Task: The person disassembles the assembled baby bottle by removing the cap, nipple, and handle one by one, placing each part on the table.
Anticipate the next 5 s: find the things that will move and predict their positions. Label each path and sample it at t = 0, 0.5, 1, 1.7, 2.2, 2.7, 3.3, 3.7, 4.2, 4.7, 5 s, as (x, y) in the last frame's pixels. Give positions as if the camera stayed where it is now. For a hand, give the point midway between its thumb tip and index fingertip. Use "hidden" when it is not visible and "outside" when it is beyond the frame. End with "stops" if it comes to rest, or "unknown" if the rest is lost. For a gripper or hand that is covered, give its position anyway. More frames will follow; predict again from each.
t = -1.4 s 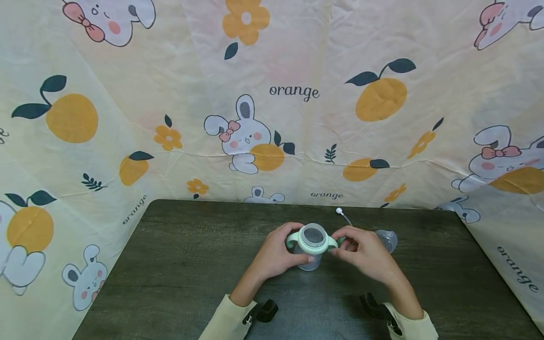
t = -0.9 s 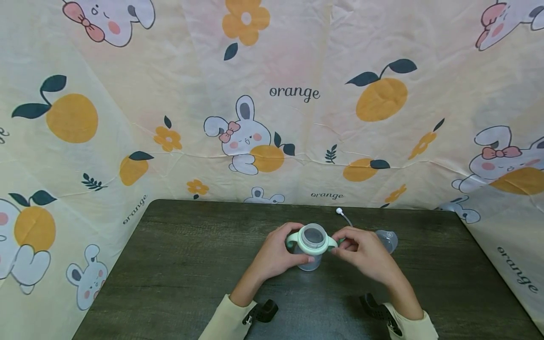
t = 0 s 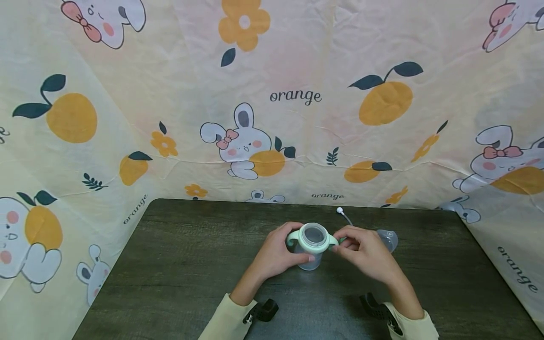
mint green bottle handle ring: (314, 237) (314, 238) (314, 237) (315, 236) (316, 234) (317, 233) (320, 230) (324, 224) (329, 217) (335, 215) (338, 214)
right hand: (330, 247) (330, 248) (331, 247) (333, 245) (334, 244) (336, 244) (338, 242) (341, 240) (344, 239) stops

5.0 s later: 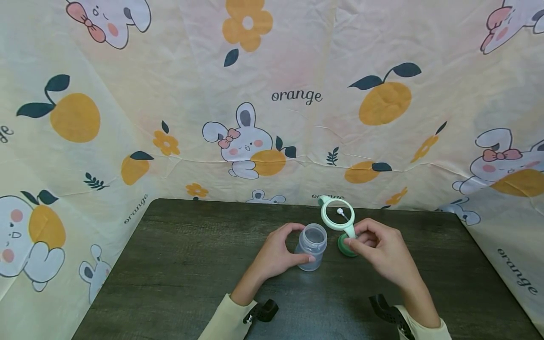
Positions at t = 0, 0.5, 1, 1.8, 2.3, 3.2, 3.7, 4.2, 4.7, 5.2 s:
mint green bottle handle ring: (338, 213) (343, 214) (343, 217) (340, 222) (336, 225) (331, 229) (330, 228) (328, 229) stops
right hand: (348, 241) (350, 242) (349, 244) (346, 248) (343, 251) (337, 254) stops

